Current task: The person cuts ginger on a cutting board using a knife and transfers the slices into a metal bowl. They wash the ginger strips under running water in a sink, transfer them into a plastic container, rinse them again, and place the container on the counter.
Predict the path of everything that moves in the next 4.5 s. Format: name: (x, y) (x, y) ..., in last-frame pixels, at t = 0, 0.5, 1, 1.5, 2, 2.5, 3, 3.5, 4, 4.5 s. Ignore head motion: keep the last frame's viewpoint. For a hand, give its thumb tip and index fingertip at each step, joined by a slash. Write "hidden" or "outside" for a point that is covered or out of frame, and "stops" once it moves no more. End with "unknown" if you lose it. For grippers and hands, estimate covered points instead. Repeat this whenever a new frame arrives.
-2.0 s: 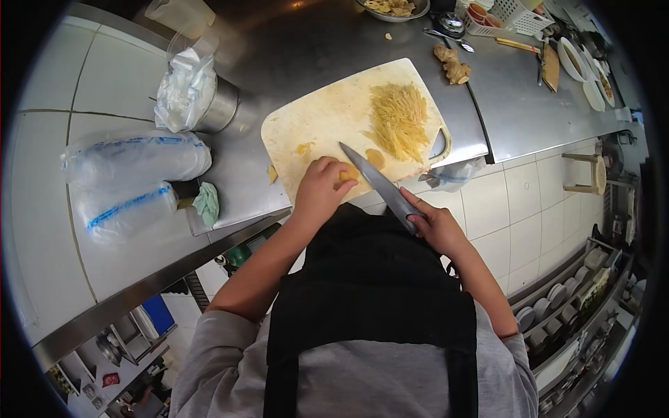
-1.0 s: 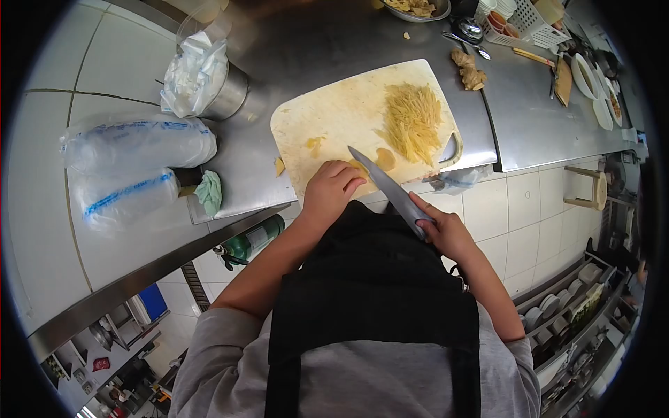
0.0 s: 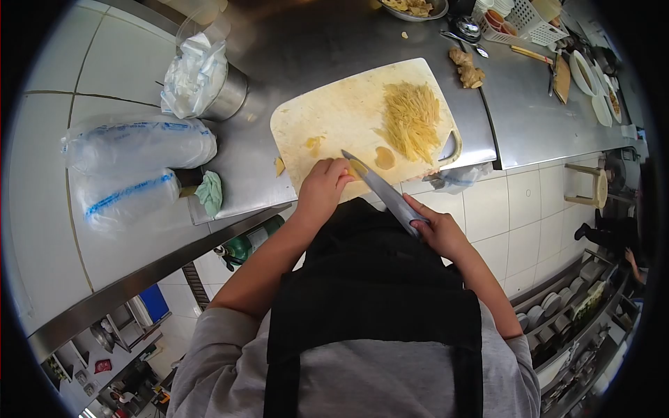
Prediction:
chef's knife with orange handle: (394, 200) (394, 204) (390, 204) (383, 202) (376, 205) (392, 216) (459, 232) (444, 194) (406, 182) (402, 181)
peeled ginger piece: (355, 169) (353, 168) (351, 168) (350, 168) (341, 165) stops
left hand: (350, 179)/(347, 169) (349, 179)/(349, 157) (346, 175)/(349, 152) (345, 176)/(350, 158) (334, 166)/(333, 163) (347, 142)/(351, 140) (389, 160)/(380, 148) (389, 186)/(383, 169) (375, 195)/(375, 186) (344, 176)/(346, 165)
right hand: (413, 225)/(407, 195) (414, 229)/(408, 200) (410, 228)/(403, 199) (399, 223)/(393, 195) (396, 227)/(389, 199) (416, 238)/(406, 209) (474, 264)/(476, 244) (458, 228)/(464, 228) (429, 218)/(428, 208) (423, 218)/(424, 208)

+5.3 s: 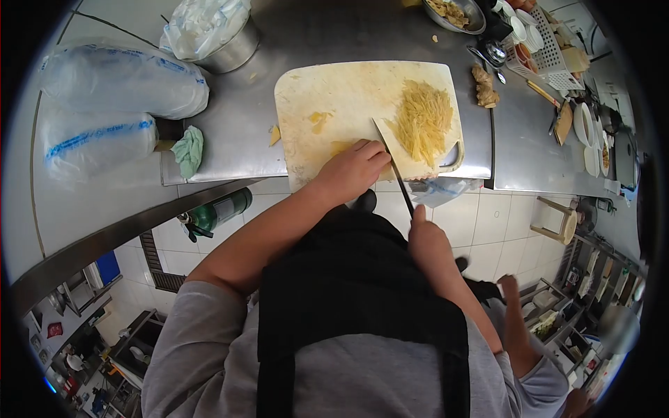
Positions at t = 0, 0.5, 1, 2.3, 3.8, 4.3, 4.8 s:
chef's knife with orange handle: (402, 185) (402, 184) (403, 182) (402, 184) (393, 172) stops
right hand: (417, 228)/(420, 215) (415, 224)/(420, 209) (416, 220)/(421, 212) (412, 219)/(418, 212) (411, 214)/(411, 204) stops

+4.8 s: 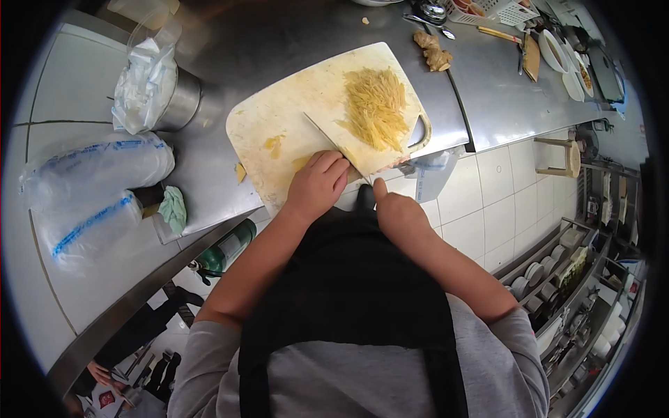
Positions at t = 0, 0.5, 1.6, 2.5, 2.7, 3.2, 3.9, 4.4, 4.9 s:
chef's knife with orange handle: (358, 170) (357, 172) (353, 168) (361, 176) (357, 170) (350, 166) (357, 176) (359, 179) (345, 164)
left hand: (345, 172)/(347, 165) (343, 173)/(345, 165) (343, 173)/(344, 168) (342, 174)/(344, 167) (341, 180)/(342, 169) (342, 181)/(342, 172) (337, 178)/(339, 171) stops
right hand: (388, 207)/(386, 197) (385, 203)/(384, 195) (382, 203)/(382, 196) (388, 211)/(388, 201) (383, 204)/(382, 193) (376, 199)/(375, 188) (381, 211)/(382, 201) (384, 212)/(382, 202) (368, 196)/(368, 186)

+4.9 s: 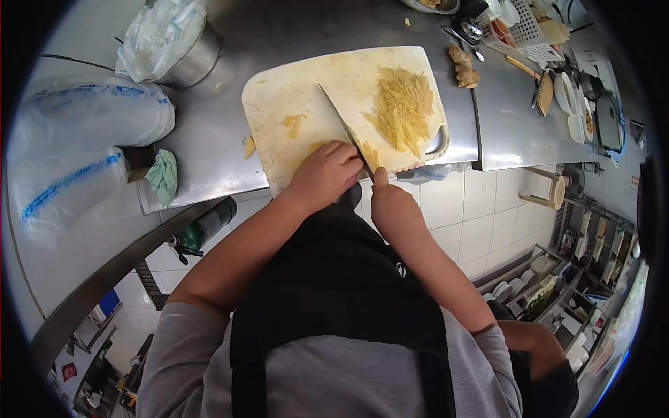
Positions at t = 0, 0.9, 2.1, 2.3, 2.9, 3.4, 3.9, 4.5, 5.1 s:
chef's knife with orange handle: (364, 159) (370, 167) (372, 181) (365, 169) (374, 165) (392, 148) (400, 157) (412, 161) (413, 162)
stack of thin ginger slices: (368, 155) (366, 156) (365, 155) (366, 156) (367, 148) (386, 128) hidden hidden hidden
left hand: (354, 174)/(357, 168) (354, 174)/(356, 169) (341, 161)/(345, 152) (343, 159)/(345, 149) (348, 163)/(348, 153) (329, 128)/(330, 120) (371, 144)/(386, 136) (401, 176)/(418, 163) (408, 162)/(423, 126)
right hand: (381, 195)/(382, 185) (382, 201)/(388, 191) (387, 223)/(390, 206) (381, 209)/(383, 188) (390, 196)/(397, 188) (405, 193)/(416, 176) (412, 196)/(426, 179) (422, 195)/(436, 180) (425, 193)/(435, 180)

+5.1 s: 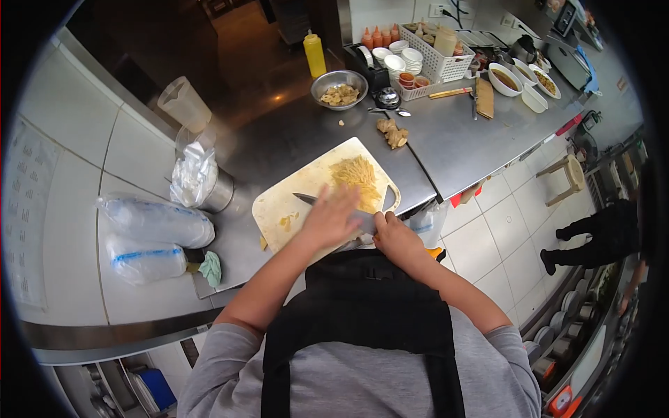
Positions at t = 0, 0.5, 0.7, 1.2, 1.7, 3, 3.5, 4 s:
chef's knife with orange handle: (359, 217) (349, 220) (346, 223) (354, 236) (339, 252) (433, 143) (388, 145) (382, 144)
small ginger trimmings: (287, 220) hidden hidden hidden (307, 242) hidden hidden hidden
left hand: (356, 219)/(356, 191) (324, 244)/(314, 219) (303, 244)/(287, 220) (264, 245)/(257, 234) (311, 243)/(292, 218) (348, 80)/(337, 64) (316, 110)/(314, 98) (318, 217)/(318, 201)
right hand: (378, 235)/(382, 223) (371, 245)/(370, 231) (369, 244)/(365, 230) (370, 249)/(369, 250) (352, 261)/(350, 265) (432, 138)/(425, 138) (405, 168)/(395, 151) (403, 177)/(396, 158)

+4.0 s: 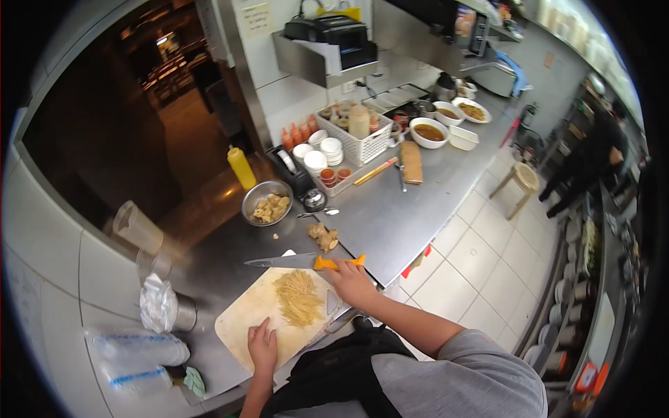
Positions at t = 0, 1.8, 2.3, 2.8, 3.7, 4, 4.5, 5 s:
empty metal bowl: hidden hidden hidden hidden hidden hidden (471, 317) (257, 330)
left hand: (270, 333)/(266, 319) (555, 229)/(556, 221) unknown

